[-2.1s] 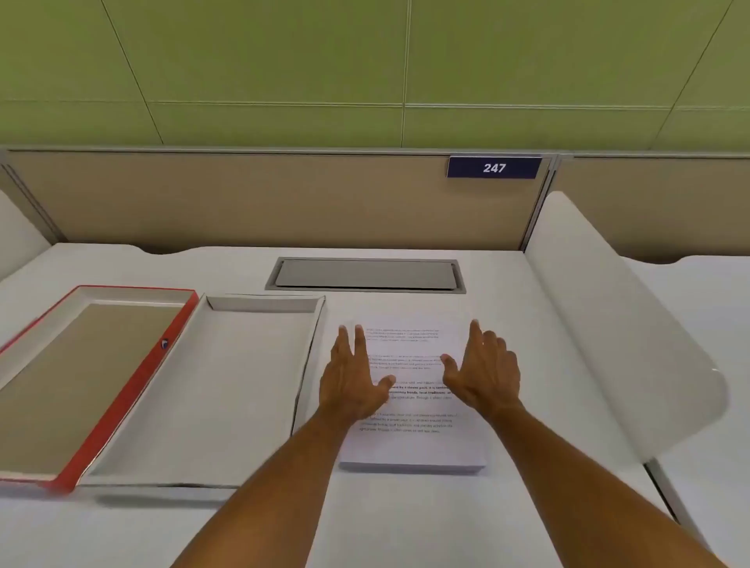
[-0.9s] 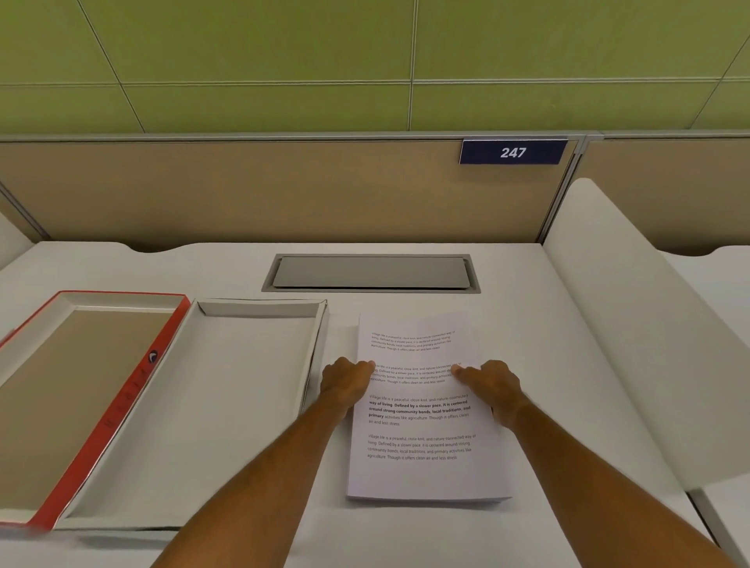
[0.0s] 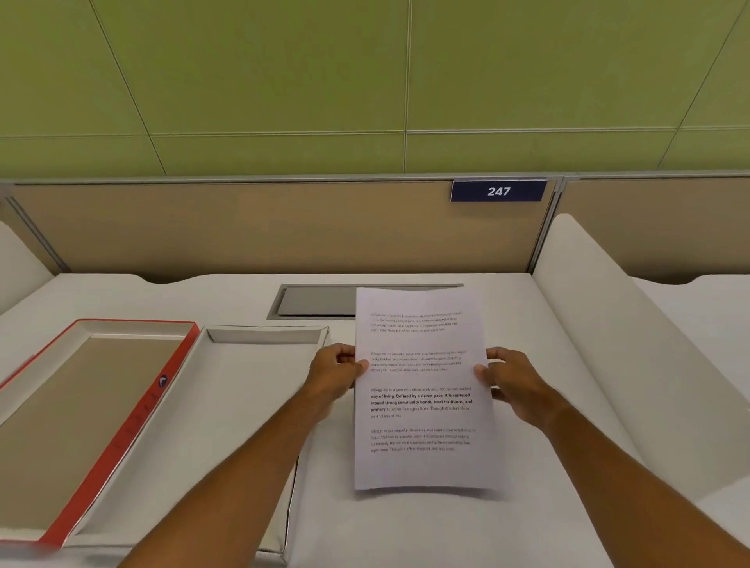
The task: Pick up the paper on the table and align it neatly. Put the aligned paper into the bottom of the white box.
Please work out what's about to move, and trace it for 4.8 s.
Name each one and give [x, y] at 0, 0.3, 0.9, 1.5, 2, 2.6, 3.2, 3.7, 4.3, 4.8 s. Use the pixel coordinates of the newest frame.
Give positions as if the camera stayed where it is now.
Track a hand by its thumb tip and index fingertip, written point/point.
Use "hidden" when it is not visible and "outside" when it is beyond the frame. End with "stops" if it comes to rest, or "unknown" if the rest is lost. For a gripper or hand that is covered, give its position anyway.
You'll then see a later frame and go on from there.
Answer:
stack of printed paper: [423, 386] [426, 348] [431, 366] [432, 361] [428, 355] [427, 355] [415, 345] [304, 366] [221, 406] [218, 413]
left hand: [364, 362]/[361, 356] [362, 342]/[356, 331] [377, 278]/[375, 290] [355, 256]/[368, 286] [361, 336]/[360, 317] [359, 351]/[355, 335] [337, 339]/[331, 326] [234, 350]/[233, 344] [179, 387]/[174, 383] [186, 393]/[175, 389]
right hand: [478, 366]/[472, 359] [488, 346]/[485, 336] [501, 272]/[475, 298] [508, 259]/[481, 290] [491, 334]/[485, 326] [486, 356]/[486, 348] [480, 335]/[471, 330] [375, 337]/[369, 342] [285, 386]/[287, 389] [280, 388]/[285, 391]

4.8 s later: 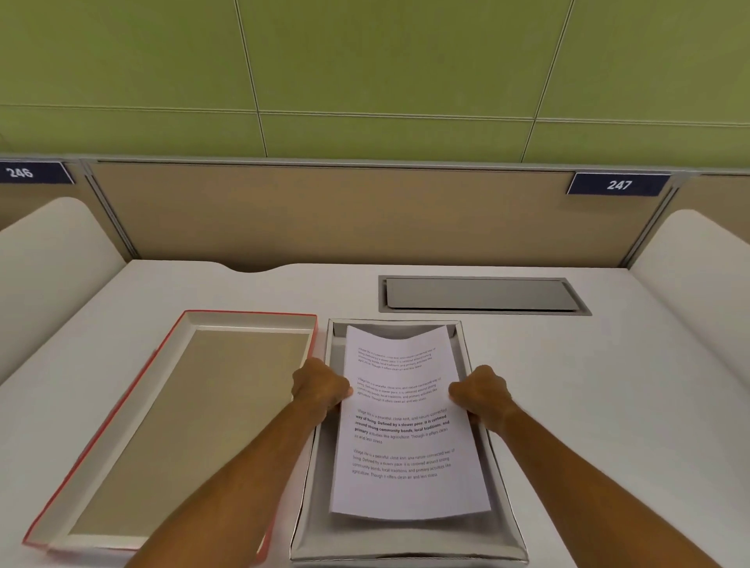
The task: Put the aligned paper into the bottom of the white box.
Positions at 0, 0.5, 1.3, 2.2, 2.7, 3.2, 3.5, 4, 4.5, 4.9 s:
left hand: [350, 391]/[337, 387] [360, 353]/[350, 375] [344, 380]/[345, 420] [346, 341]/[354, 376] [390, 476]/[358, 381] [384, 513]/[370, 401] [397, 511]/[368, 400] [347, 370]/[359, 387] [326, 352]/[347, 413] [343, 360]/[353, 391]
right hand: [452, 387]/[459, 389] [442, 385]/[448, 394] [467, 394]/[458, 444] [445, 352]/[441, 379] [432, 346]/[431, 343] [417, 352]/[425, 352] [417, 347]/[425, 356] [441, 375]/[436, 386] [457, 366]/[455, 416] [440, 377]/[442, 405]

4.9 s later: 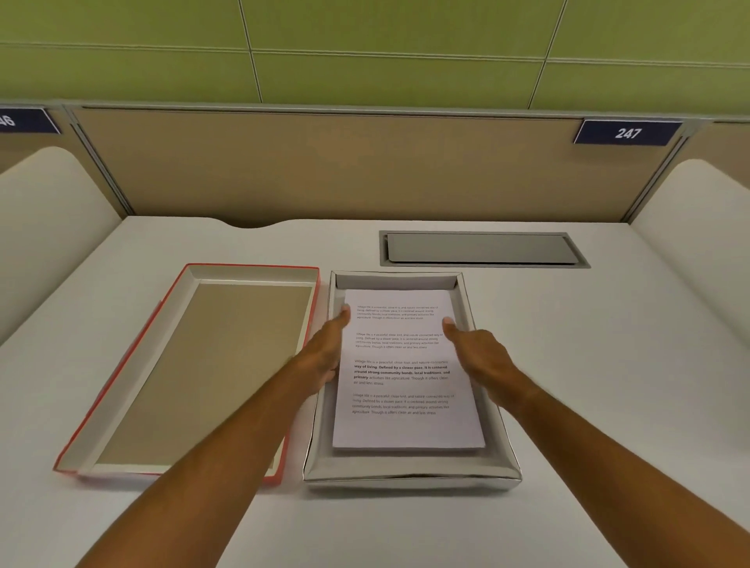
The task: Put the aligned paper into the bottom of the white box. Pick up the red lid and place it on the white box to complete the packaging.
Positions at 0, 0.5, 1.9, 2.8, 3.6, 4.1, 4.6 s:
red box lid: [218, 361] [218, 361] [220, 323] [371, 326] [406, 359] [407, 366] [406, 365]
left hand: [349, 305]/[358, 337] [382, 362]/[338, 307] [208, 266]/[201, 273] [266, 320]/[274, 337] [325, 362]/[319, 375] [326, 375]/[321, 384] [323, 356]/[316, 359]
right hand: [443, 319]/[445, 348] [396, 367]/[427, 306] [319, 340]/[349, 310] [456, 323]/[445, 331] [486, 354]/[480, 362] [485, 364]/[486, 370] [488, 358]/[488, 362]

